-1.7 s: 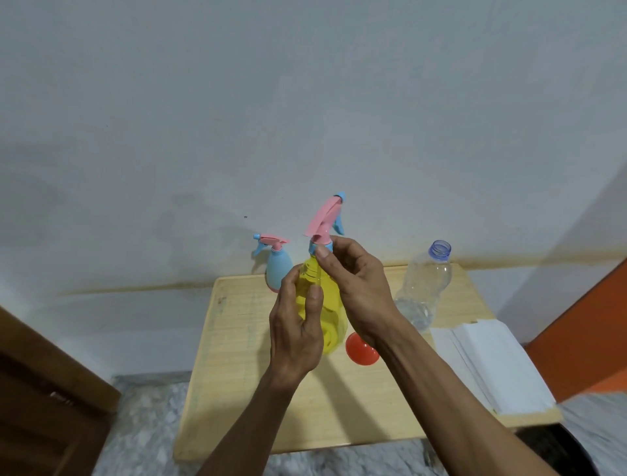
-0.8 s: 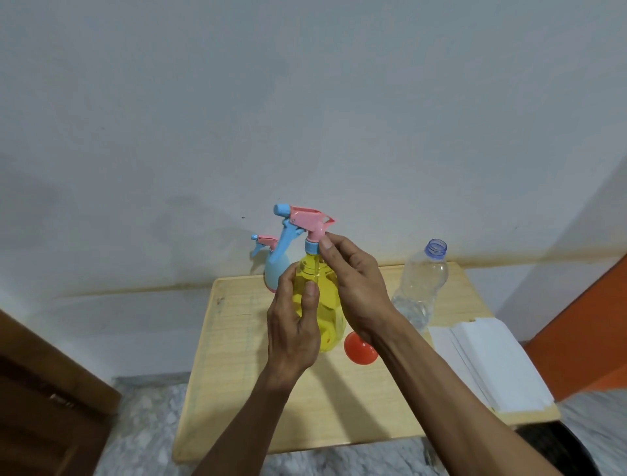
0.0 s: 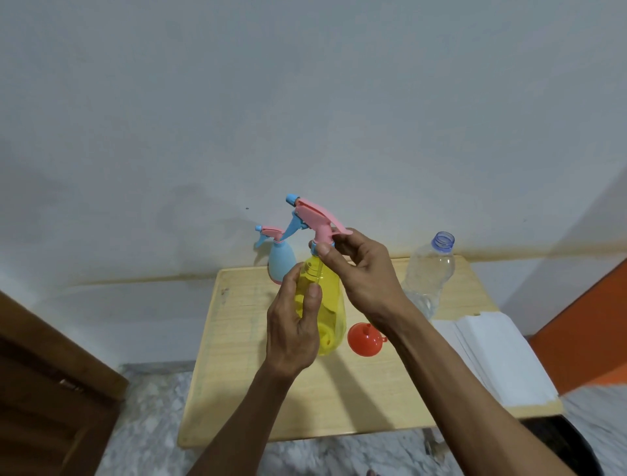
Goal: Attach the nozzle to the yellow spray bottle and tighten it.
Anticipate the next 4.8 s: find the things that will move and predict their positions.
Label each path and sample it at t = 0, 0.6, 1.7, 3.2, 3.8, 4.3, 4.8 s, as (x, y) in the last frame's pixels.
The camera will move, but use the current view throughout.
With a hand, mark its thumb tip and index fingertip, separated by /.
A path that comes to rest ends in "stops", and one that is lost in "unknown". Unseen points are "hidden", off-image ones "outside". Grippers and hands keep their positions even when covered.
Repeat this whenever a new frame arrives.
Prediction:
yellow spray bottle: (324, 305) (317, 303) (357, 412) outside outside outside outside
pink and blue spray nozzle: (317, 219) (314, 220) (383, 311) (363, 455) (335, 442) (304, 454) (372, 429)
left hand: (311, 281)/(305, 261) (311, 283)/(297, 264) (330, 398)/(325, 352) outside/(240, 473) outside outside outside/(282, 442)
right hand: (319, 245)/(316, 234) (308, 243)/(307, 238) (355, 301)/(342, 298) (348, 462)/outside (325, 452)/(331, 460) (294, 467)/outside (353, 431)/(357, 453)

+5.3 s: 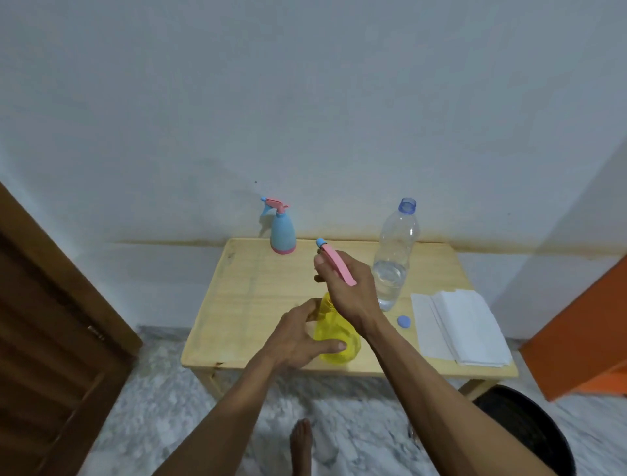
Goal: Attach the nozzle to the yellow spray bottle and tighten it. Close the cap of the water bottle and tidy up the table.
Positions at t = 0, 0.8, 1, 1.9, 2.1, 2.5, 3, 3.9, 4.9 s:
yellow spray bottle: (336, 332) (317, 241) (318, 237) (322, 234) stops
pink and blue spray nozzle: (337, 263) (320, 203) stops
blue bottle cap: (404, 321) (404, 321) (404, 321) (404, 321) (404, 321) (404, 321) (402, 320) (432, 202) (407, 204)
left hand: (345, 345)/(331, 311) (326, 242)/(321, 230) (325, 237)/(322, 226) (329, 234)/(314, 231) (319, 252)/(305, 238) (316, 271)/(310, 264) (398, 224)/(378, 214) (403, 217)/(393, 211) (407, 218)/(393, 211)
right hand: (318, 259)/(316, 263) (317, 216)/(326, 208) (319, 215)/(326, 208) (329, 220)/(335, 208) (329, 225)/(332, 213) (348, 268)/(346, 262) (410, 310)/(412, 306) (434, 199)/(435, 192) (408, 201)/(403, 190)

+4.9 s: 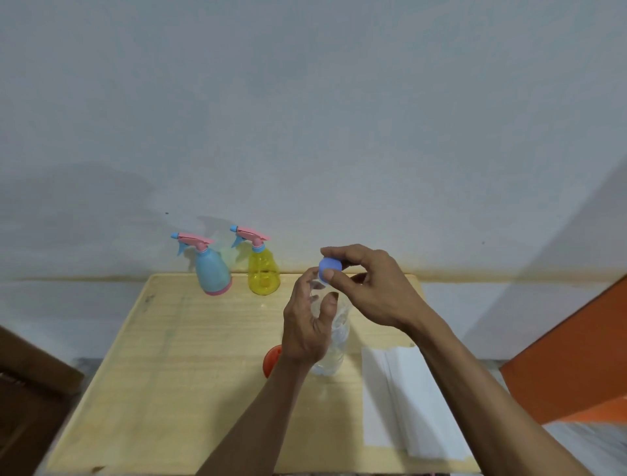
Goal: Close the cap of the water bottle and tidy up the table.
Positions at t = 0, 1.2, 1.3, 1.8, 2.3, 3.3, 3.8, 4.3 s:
blue bottle cap: (330, 267) (328, 269) (329, 268) (330, 268) (336, 266) (333, 273) (369, 226) (375, 186)
clear plastic water bottle: (333, 319) (331, 322) (332, 321) (331, 321) (330, 324) (321, 320) (352, 285) (359, 233)
red funnel: (272, 361) (272, 361) (272, 361) (272, 361) (272, 361) (283, 370) (293, 320) (316, 276)
left hand: (329, 288)/(319, 269) (327, 290)/(320, 268) (324, 290)/(322, 271) (323, 285)/(324, 272) (294, 290)/(297, 270) (281, 366)/(278, 362) (289, 314)/(285, 307) (316, 268)/(310, 267)
right hand: (326, 269)/(323, 250) (325, 274)/(319, 263) (322, 274)/(322, 265) (317, 275)/(328, 269) (320, 270)/(334, 262) (321, 283)/(334, 273) (362, 233)/(367, 223) (370, 192)/(375, 186)

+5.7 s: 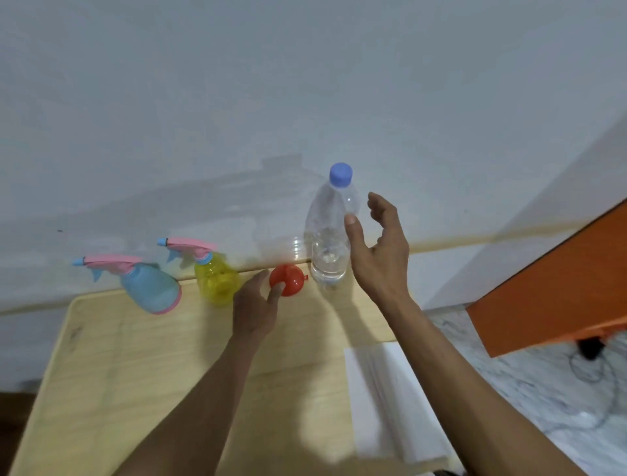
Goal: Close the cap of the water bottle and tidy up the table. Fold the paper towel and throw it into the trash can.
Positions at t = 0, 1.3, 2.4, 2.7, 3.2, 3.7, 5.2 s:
white paper towel: (416, 407) (420, 393) (432, 404) (415, 392) (378, 381) (307, 366) (286, 339)
left hand: (281, 284)/(266, 273) (408, 378)/(411, 358) (421, 364)/(414, 359) (404, 349)/(398, 346) (362, 342)/(355, 319) (293, 349)/(291, 325) (274, 337)/(287, 311)
right hand: (350, 217)/(371, 195) (425, 415)/(434, 413) (448, 396)/(453, 393) (441, 392)/(450, 385) (412, 390)/(417, 386) (322, 381)/(341, 361) (280, 353)/(305, 335)

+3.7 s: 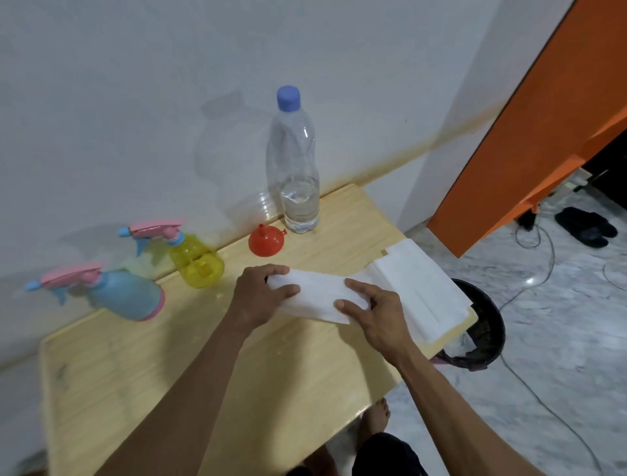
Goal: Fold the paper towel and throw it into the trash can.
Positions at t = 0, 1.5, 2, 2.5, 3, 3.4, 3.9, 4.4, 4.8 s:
white paper towel: (317, 295) (279, 285) (248, 302) (198, 330) (140, 364) (128, 396) (164, 404) (225, 366) (274, 335)
left hand: (299, 286)/(288, 269) (275, 292)/(278, 266) (245, 305)/(250, 278) (205, 334)/(206, 304) (150, 367)/(141, 338) (138, 401)/(114, 380) (180, 406)/(144, 406) (236, 375)/(203, 374) (281, 349)/(250, 343)
right hand: (336, 301)/(345, 281) (286, 303)/(303, 279) (256, 321)/(269, 293) (216, 345)/(228, 314) (164, 371)/(166, 336) (164, 387)/(152, 364) (194, 381)/(168, 374) (247, 352)/(220, 345) (294, 332)/(271, 318)

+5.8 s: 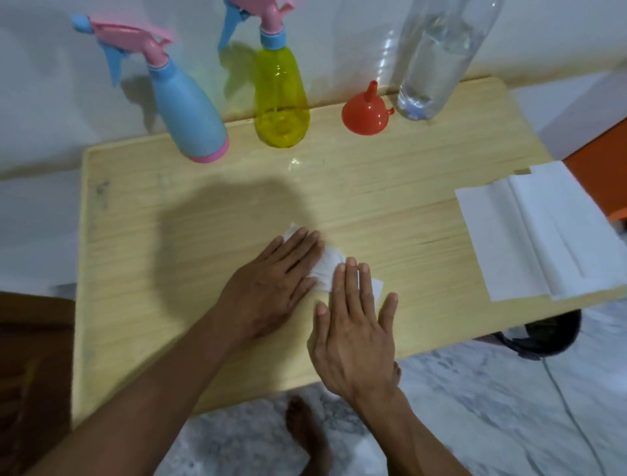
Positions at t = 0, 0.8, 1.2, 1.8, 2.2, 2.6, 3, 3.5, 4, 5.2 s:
white paper towel: (329, 265) (222, 307) (204, 333) (275, 340) (345, 318) (408, 305) (430, 325) (426, 341) (523, 398) outside
left hand: (310, 277)/(316, 241) (201, 322)/(206, 282) (191, 357)/(176, 319) (283, 366)/(244, 345) (352, 341)/(314, 318) (418, 329)/(378, 301) (429, 355)/(407, 319) (401, 369)/(400, 340) (497, 394)/(488, 374) outside
right hand: (325, 304)/(344, 270) (220, 355)/(240, 309) (231, 373)/(224, 325) (316, 343)/(283, 315) (385, 324)/(352, 293) (447, 318)/(417, 280) (458, 349)/(443, 307) (477, 352)/(449, 329) (571, 387)/(546, 362) outside

